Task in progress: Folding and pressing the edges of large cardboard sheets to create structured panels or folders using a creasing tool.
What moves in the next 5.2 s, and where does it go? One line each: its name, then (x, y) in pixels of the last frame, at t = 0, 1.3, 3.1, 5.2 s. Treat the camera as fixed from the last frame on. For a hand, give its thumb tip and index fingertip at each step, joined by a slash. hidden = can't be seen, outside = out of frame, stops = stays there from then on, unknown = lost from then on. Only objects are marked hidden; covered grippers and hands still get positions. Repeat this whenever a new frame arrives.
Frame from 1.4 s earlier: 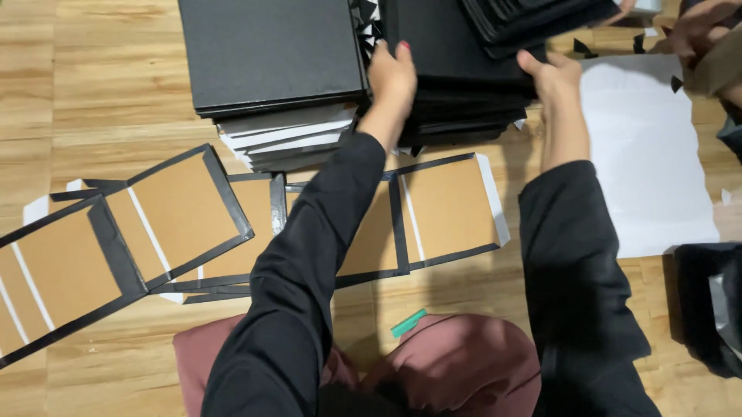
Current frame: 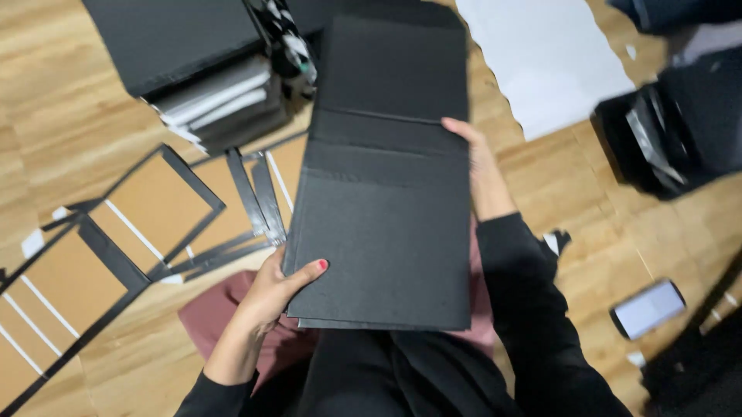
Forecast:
bundle of black folder covers: (386, 174) (452, 286) (735, 214) hidden
left hand: (330, 255)/(315, 243) (364, 243)/(357, 226) (532, 219)/(533, 195) (314, 229)/(311, 215)
right hand: (434, 121)/(431, 118) (517, 338)/(478, 325) outside (737, 69)/outside

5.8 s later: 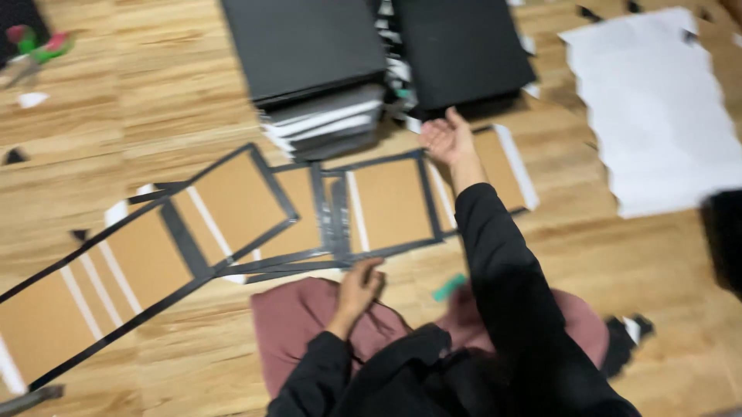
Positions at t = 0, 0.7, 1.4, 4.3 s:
bundle of black folder covers: (464, 49) (476, 40) (485, 136) outside
left hand: (376, 273)/(378, 260) (384, 262)/(386, 246) (458, 120)/(426, 136) (536, 265)/(533, 254)
right hand: (445, 105)/(431, 119) (475, 96)/(477, 116) (546, 237)/(532, 252) outside

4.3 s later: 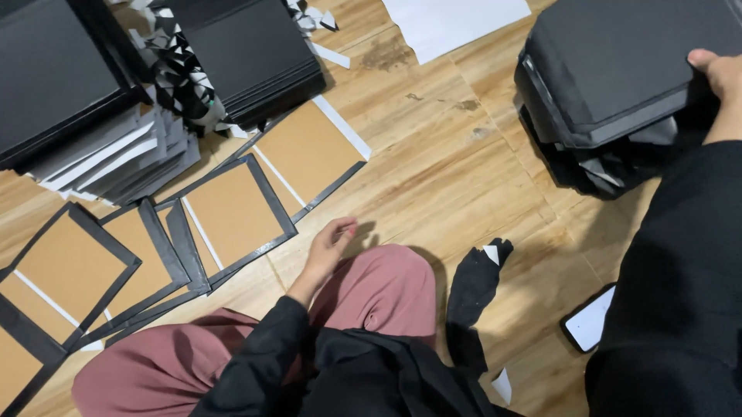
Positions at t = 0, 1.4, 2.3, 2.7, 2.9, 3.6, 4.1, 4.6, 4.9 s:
bundle of black folder covers: (249, 52) (249, 52) (237, 31) (243, 25) (256, 22) (291, 112) (335, 136) (285, 27) (248, 31)
left hand: (351, 231)/(353, 221) (202, 294)/(200, 278) (218, 284)/(214, 268) (216, 280)/(215, 267) (220, 284)/(215, 268) (238, 145)/(261, 156) (255, 118)/(241, 110) outside (95, 144)/(36, 98)
right hand: (686, 48)/(723, 61) (638, 47)/(614, 52) (243, 73)/(275, 108) (228, 42)/(238, 56) (244, 55)/(289, 76) (325, 171)/(364, 174) (357, 232)/(373, 222) (258, 112)/(263, 100) (241, 87)/(268, 103)

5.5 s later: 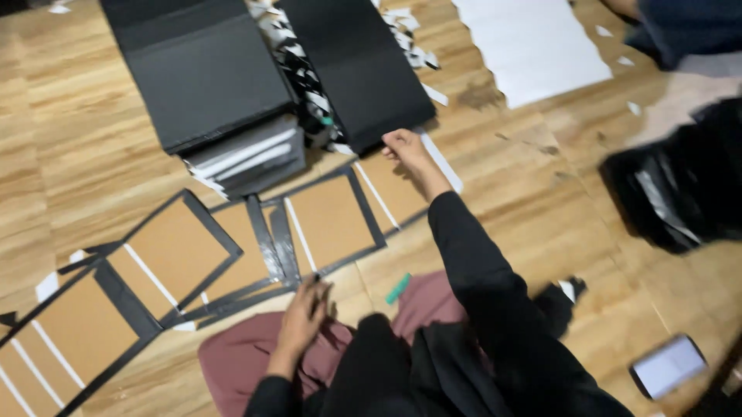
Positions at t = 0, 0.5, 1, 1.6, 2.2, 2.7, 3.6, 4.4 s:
black-edged cardboard panel: (394, 191) (394, 191) (394, 191) (394, 191) (394, 191) (394, 191) (398, 188) (372, 197)
black-edged cardboard panel: (330, 222) (330, 222) (330, 222) (330, 222) (330, 222) (330, 222) (318, 236) (266, 264)
left hand: (327, 302)/(328, 282) (327, 310)/(329, 296) (274, 359)/(275, 347) outside (305, 346)/(290, 345) (312, 346)/(301, 349) (311, 273)/(304, 247) (375, 257)/(368, 231)
right hand: (386, 139)/(387, 145) (409, 259)/(408, 251) (407, 288)/(413, 280) (377, 278)/(388, 275) (381, 315)/(393, 298) (357, 291)/(365, 280) (390, 237)/(388, 238) (406, 289)/(394, 278)

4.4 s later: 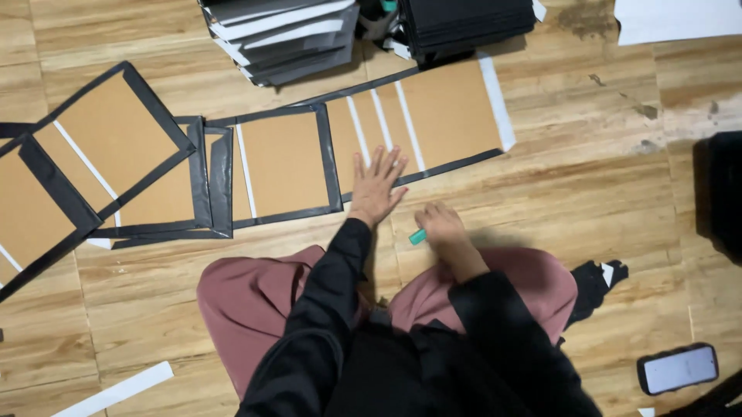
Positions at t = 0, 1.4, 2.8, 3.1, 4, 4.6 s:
green creasing tool: (420, 236) (510, 171) (450, 200) (444, 208) (487, 241) (487, 241)
black-edged cardboard panel: (423, 122) (397, 156) (389, 159) (387, 163) (423, 145) (423, 145)
black-edged cardboard panel: (168, 191) (168, 191) (168, 191) (168, 191) (168, 207) (163, 200)
left hand: (409, 192)/(408, 161) (439, 205)/(460, 169) (437, 191)/(441, 172) (437, 187)/(439, 173) (210, 244)/(169, 223) (213, 226)/(220, 203)
right hand: (430, 234)/(421, 220) (511, 169)/(500, 171) (449, 208)/(457, 201) (445, 218)/(452, 205) (347, 202)/(349, 193) (328, 186)/(349, 173)

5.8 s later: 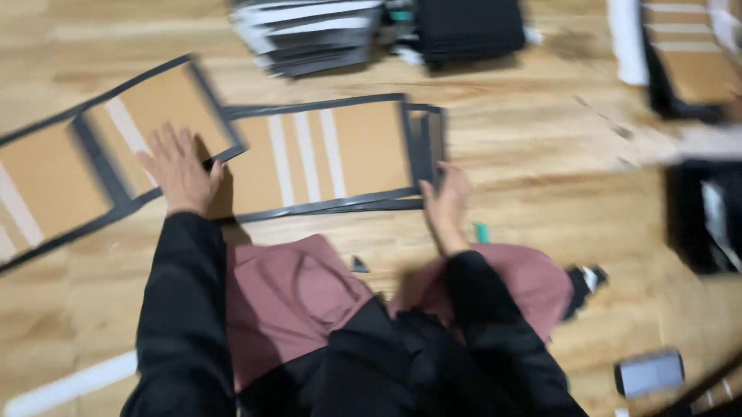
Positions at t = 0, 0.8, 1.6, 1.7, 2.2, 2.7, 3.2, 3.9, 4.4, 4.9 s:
black-edged cardboard panel: (162, 125) (227, 158) (308, 150) (311, 150) (339, 156) (393, 149) hidden hidden hidden hidden
black-edged cardboard panel: (46, 191) (46, 191) (67, 211) (71, 210) (108, 207) (256, 163) (324, 164) (318, 188) (320, 195) (315, 195)
left hand: (222, 160)/(187, 129) (250, 207)/(213, 175) (246, 203)/(216, 167) (251, 206)/(219, 169) (222, 250)/(196, 201) (335, 182)/(328, 148) (337, 207)/(312, 173) (339, 128)/(309, 123) (326, 207)/(317, 177) (323, 228)/(312, 199)
right hand: (420, 184)/(439, 166) (265, 169)/(286, 157) (389, 138)/(417, 139) (397, 138)/(422, 134) (437, 180)/(449, 179) (438, 178)/(441, 177) (435, 162)/(444, 161) (421, 183)/(445, 167) (431, 217)/(443, 188) (439, 219)/(447, 202)

